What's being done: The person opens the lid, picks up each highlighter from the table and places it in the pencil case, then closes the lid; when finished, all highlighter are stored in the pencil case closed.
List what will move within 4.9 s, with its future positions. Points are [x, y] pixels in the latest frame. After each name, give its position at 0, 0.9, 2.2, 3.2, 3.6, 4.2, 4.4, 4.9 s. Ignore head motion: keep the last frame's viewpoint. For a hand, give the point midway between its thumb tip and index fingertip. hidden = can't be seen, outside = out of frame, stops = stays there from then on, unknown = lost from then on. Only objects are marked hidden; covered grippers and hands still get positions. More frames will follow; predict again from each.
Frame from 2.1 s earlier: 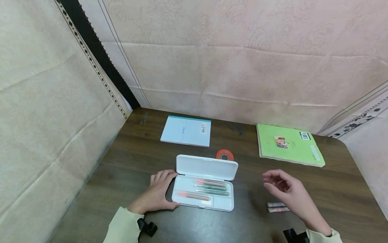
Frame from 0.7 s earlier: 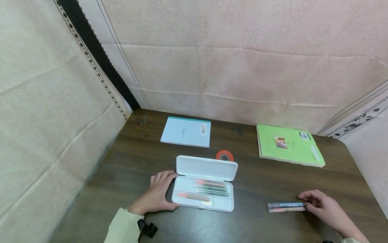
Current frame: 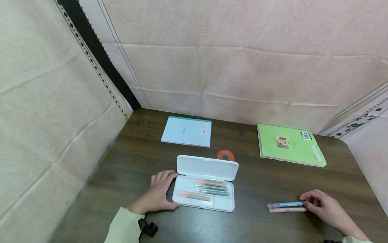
blue highlighter: [286, 205] [285, 204] [283, 203] [283, 202] [282, 200] [277, 192] [267, 191] [230, 193]
right hand: [301, 202] [297, 202] [295, 197] [295, 202] [295, 200] [292, 195] [284, 195] [246, 197]

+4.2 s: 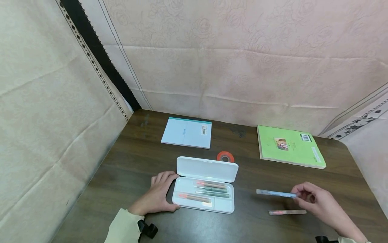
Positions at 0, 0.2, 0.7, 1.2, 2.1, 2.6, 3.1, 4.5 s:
blue highlighter: [276, 194] [267, 192] [230, 195] [205, 199] [194, 201] stops
right hand: [292, 197] [284, 196] [246, 198] [220, 202] [206, 202] [212, 201] [242, 189] [302, 211]

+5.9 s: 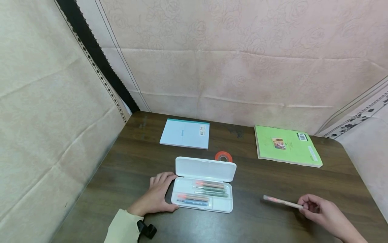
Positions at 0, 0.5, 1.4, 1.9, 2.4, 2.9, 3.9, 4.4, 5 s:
pink highlighter: [283, 202] [263, 197] [216, 188] [211, 188] stops
right hand: [298, 208] [279, 201] [231, 192] [224, 191] [224, 191] [233, 177] [234, 168] [233, 172] [232, 185]

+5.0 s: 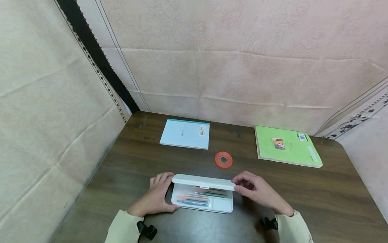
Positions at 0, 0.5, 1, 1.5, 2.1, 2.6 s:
right hand: [232, 186] [230, 191] [229, 192] [228, 195] stops

